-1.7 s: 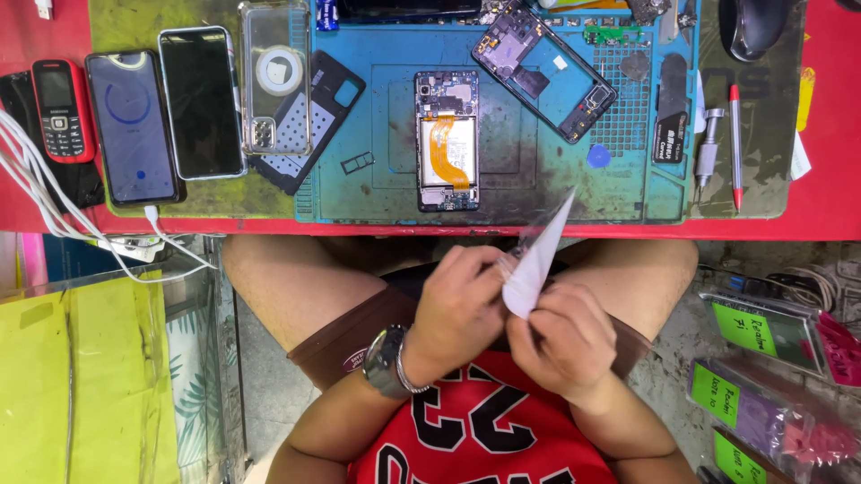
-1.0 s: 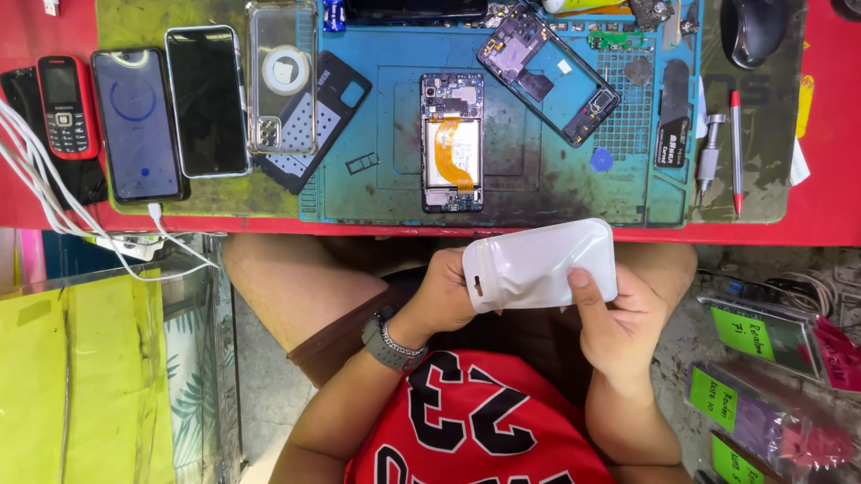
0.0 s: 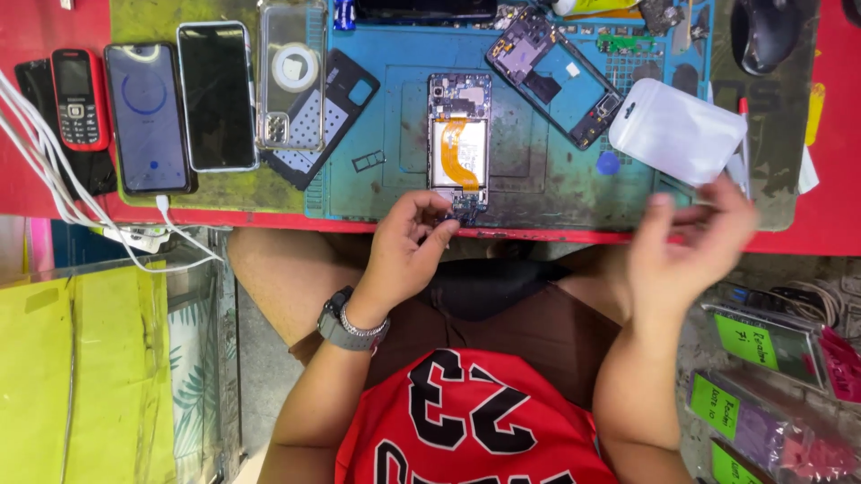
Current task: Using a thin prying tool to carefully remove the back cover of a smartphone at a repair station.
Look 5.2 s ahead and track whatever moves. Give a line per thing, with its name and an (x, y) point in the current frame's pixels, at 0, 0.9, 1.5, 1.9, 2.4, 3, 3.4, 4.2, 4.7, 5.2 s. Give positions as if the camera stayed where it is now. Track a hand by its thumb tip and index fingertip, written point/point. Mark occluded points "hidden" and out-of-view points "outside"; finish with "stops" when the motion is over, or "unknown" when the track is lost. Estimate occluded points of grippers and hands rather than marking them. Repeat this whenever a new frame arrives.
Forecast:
small blue circuit board: (457, 212) (469, 213) (464, 199) (464, 198) (465, 199) stops
left hand: (451, 224)/(446, 206) (449, 219)/(452, 214) (442, 208)/(446, 204) (441, 207)/(445, 201) (443, 207)/(448, 203) (447, 207)/(450, 202) (447, 208)/(450, 197) (452, 209)/(453, 200) stops
right hand: (665, 194)/(713, 179) (482, 225)/(479, 197) (489, 214)/(491, 182) (490, 213)/(492, 187) (488, 212)/(490, 188) (487, 211)/(489, 187) (486, 207)/(485, 194) (487, 208)/(484, 201) (489, 208)/(493, 193) (494, 207)/(495, 191)

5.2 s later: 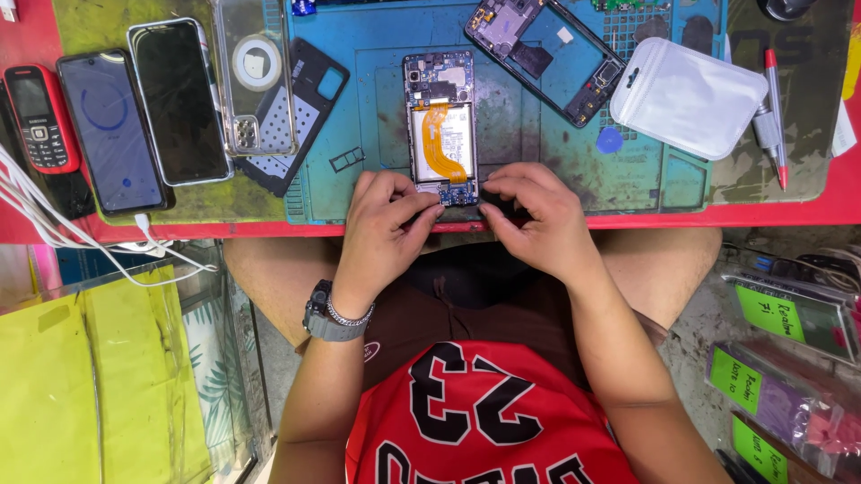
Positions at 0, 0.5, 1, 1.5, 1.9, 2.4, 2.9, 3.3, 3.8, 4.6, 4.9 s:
right hand: (484, 203)/(483, 186) (482, 200)/(481, 185) (480, 203)/(479, 187) (481, 202)/(480, 188) (480, 202)/(481, 188) (480, 202)/(481, 188) (486, 199)/(481, 188) (485, 200)/(482, 187) (485, 200)/(482, 189) (478, 203)/(477, 188) (469, 203)/(465, 186)

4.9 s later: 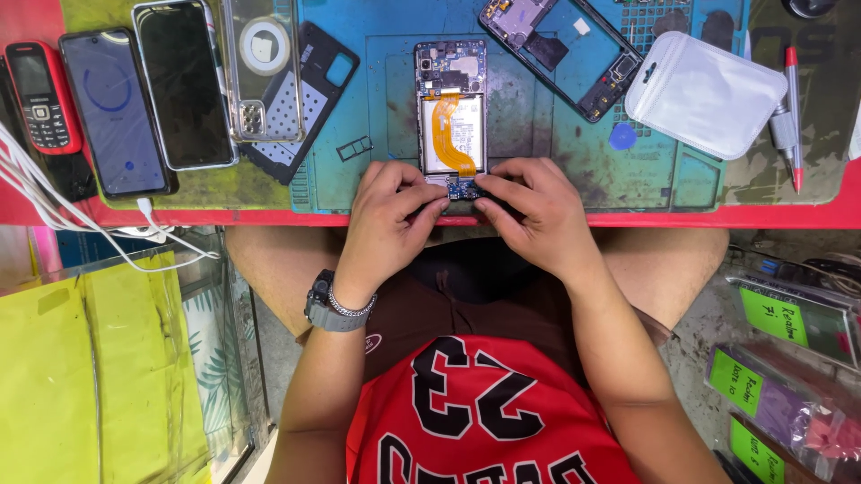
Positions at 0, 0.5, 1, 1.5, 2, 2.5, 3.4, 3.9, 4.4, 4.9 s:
right hand: (479, 196)/(476, 178) (480, 194)/(475, 181) (481, 197)/(477, 188) stops

